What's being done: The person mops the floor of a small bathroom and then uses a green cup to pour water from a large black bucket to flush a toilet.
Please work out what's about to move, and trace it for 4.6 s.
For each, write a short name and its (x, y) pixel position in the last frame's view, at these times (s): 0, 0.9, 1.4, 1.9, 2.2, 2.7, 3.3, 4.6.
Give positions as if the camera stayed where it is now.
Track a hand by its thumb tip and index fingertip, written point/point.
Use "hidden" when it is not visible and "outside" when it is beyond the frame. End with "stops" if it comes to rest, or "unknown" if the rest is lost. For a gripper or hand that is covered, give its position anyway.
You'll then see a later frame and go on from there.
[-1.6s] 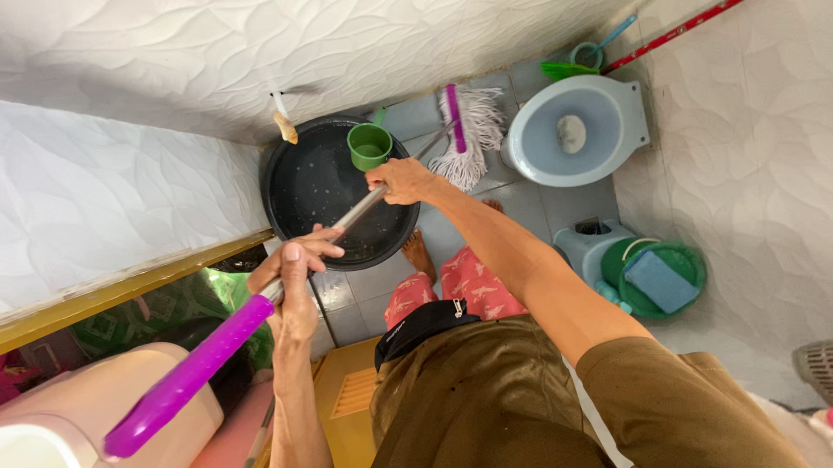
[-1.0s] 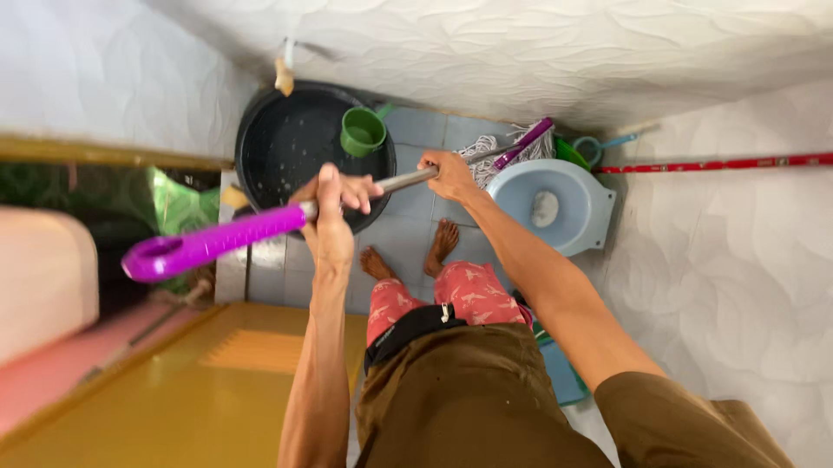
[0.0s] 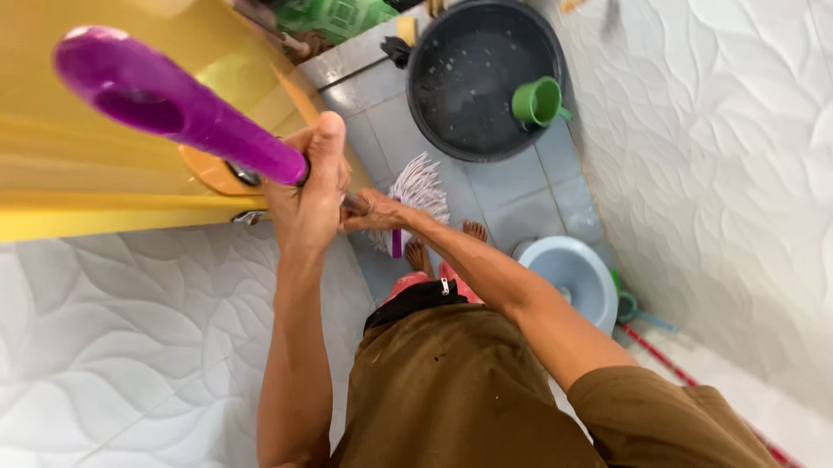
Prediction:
string mop with purple grip and metal handle: (354, 203) (344, 143) (363, 143) (340, 201) (332, 191) (323, 186) (315, 188) (309, 186)
left hand: (320, 116)/(325, 181) (319, 101)/(315, 99) (330, 126)/(334, 110) (298, 144)/(321, 177) (244, 160)/(285, 190) (288, 192)/(318, 209) (216, 199)/(271, 221) (240, 222)/(297, 240)
right hand: (346, 229)/(348, 227) (373, 177)/(362, 165) (362, 155)/(375, 150) (351, 215)/(345, 206) (356, 204)/(351, 205) (329, 180)/(322, 184) (331, 196)/(321, 196) (321, 177)/(307, 181)

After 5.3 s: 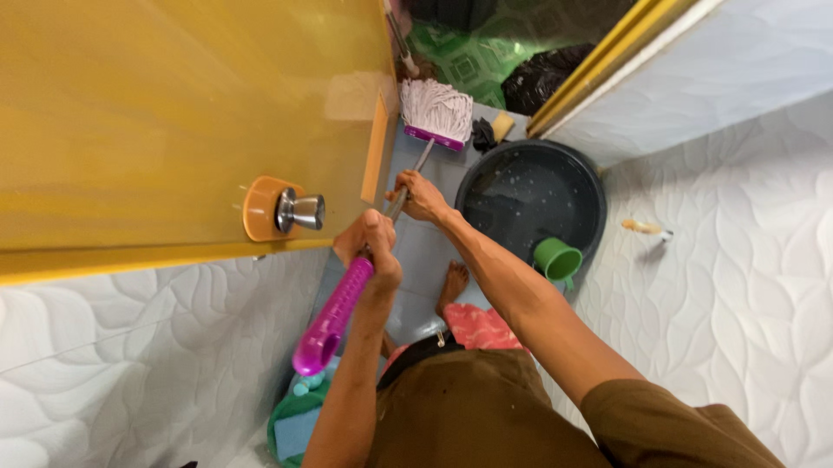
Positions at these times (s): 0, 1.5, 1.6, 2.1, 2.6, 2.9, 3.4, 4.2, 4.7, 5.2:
string mop with purple grip and metal handle: (397, 204) (685, 367) (699, 392) (697, 407) (773, 437) (778, 466) (799, 437) (794, 436) outside outside
left hand: (372, 210)/(376, 249) outside/(760, 389) outside/(789, 428) outside/(817, 446) outside outside outside outside outside outside
right hand: (388, 197)/(400, 191) (629, 335)/(629, 333) (636, 348)/(632, 351) (626, 360)/(627, 364) (681, 371)/(674, 373) (697, 398)/(694, 400) (714, 380)/(708, 384) (684, 369)/(682, 367) (595, 460)/(603, 462) (595, 425)/(601, 428)

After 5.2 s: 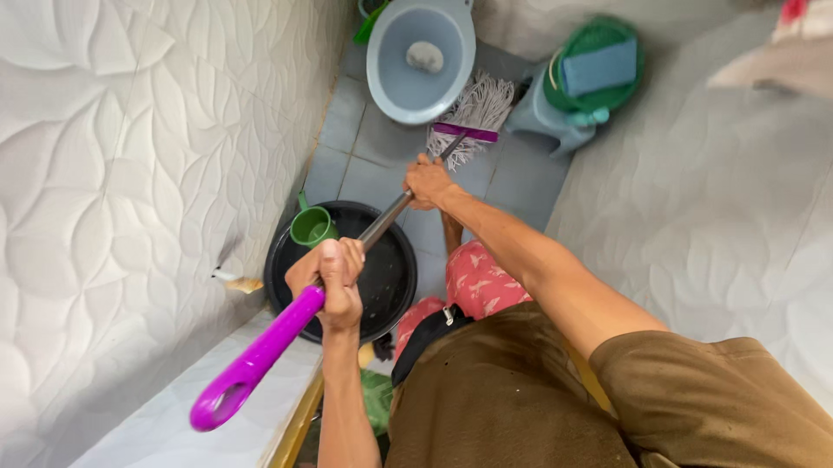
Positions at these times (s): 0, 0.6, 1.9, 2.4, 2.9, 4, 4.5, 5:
string mop with purple grip and metal handle: (391, 214) (331, 291) (307, 315) (332, 331) (380, 306) (394, 85) (395, 42) (418, 10)
left hand: (323, 247)/(336, 285) (167, 358)/(214, 380) (370, 220)/(386, 222) (309, 310)/(353, 303) (329, 390)/(366, 354) (399, 76)/(403, 104) (411, 46)/(417, 72) (411, 31)/(423, 62)
right hand: (415, 204)/(408, 193) (361, 278)/(365, 274) (329, 323)/(344, 313) (364, 225)/(363, 215) (387, 186)/(400, 191) (478, 91)/(471, 112) outside outside

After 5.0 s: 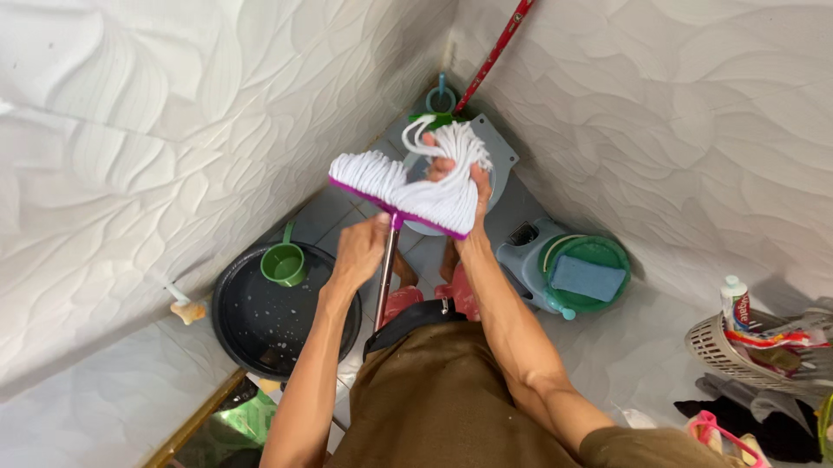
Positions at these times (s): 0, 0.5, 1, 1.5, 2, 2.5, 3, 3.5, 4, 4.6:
string mop with purple grip and metal handle: (401, 208) (432, 204) (507, 182) (514, 183) (450, 160) (459, 164) (478, 182) (509, 181) (463, 200) (427, 192)
left hand: (387, 213)/(386, 233) (464, 113)/(434, 171) (555, 73)/(579, 130) (580, 109)/(573, 103) (495, 93)/(480, 76) (508, 91)/(484, 85) (535, 60)/(461, 64) (466, 89)/(538, 88) (493, 133)/(485, 125) (443, 126)/(442, 108)
right hand: (480, 170)/(431, 144) (520, 170)/(467, 146) (592, 176)/(545, 147) (538, 168)/(505, 151) (431, 136)/(429, 123) (450, 158)/(442, 138) (530, 114)/(469, 101) (539, 149)/(478, 139) (441, 173)/(431, 171) (403, 160)/(415, 155)

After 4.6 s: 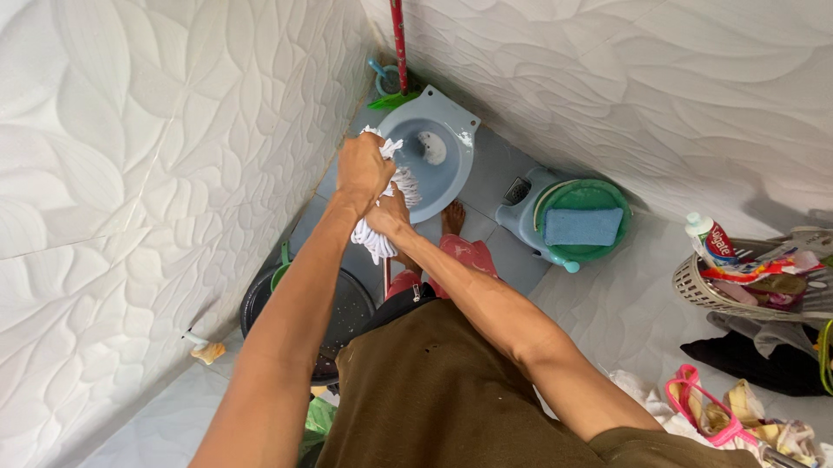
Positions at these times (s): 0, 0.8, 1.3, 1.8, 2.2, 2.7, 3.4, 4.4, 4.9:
string mop with purple grip and metal handle: (380, 227) (429, 218) (428, 229) (430, 220) (426, 239) (391, 243) (394, 237) (425, 238) (403, 241)
left hand: (382, 164)/(381, 144) (387, 205)/(434, 237) (342, 151)/(409, 132) (348, 182)/(380, 178) (384, 204)/(416, 197) (332, 199)/(365, 197) (318, 180)/(336, 188) (340, 243)/(378, 263) (351, 197)/(392, 191)
right hand: (355, 197)/(372, 186) (447, 193)/(424, 182) (516, 178)/(477, 177) (518, 152)/(523, 156) (423, 152)/(413, 183) (406, 169)/(371, 192) (393, 195)/(349, 201) (408, 177)/(371, 212) (381, 209)/(364, 270)

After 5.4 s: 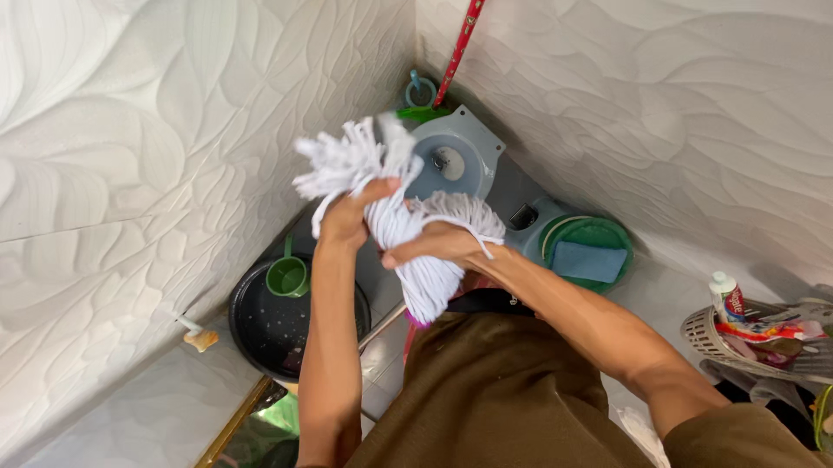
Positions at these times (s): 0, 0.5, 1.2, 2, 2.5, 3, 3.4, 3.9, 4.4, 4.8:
string mop with purple grip and metal handle: (414, 254) (390, 225) (435, 233) (418, 246) (400, 239) (400, 239) (435, 236) (430, 223) (407, 247) (390, 227)
left hand: (391, 186)/(397, 178) (372, 154)/(363, 157) (339, 148)/(414, 148) (426, 169)/(423, 173) (402, 173)/(396, 160) (324, 177)/(363, 197) (363, 161)/(406, 169) (368, 153)/(385, 158) (384, 200)/(386, 198) (374, 179)/(341, 168)
right hand: (401, 245)/(372, 239) (357, 204)/(370, 191) (442, 195)/(410, 188) (385, 222)/(385, 226) (372, 212)/(393, 207) (385, 213)/(385, 217) (478, 258)/(431, 229) (505, 185)/(518, 200) (408, 171)/(374, 212) (388, 188)/(371, 194)

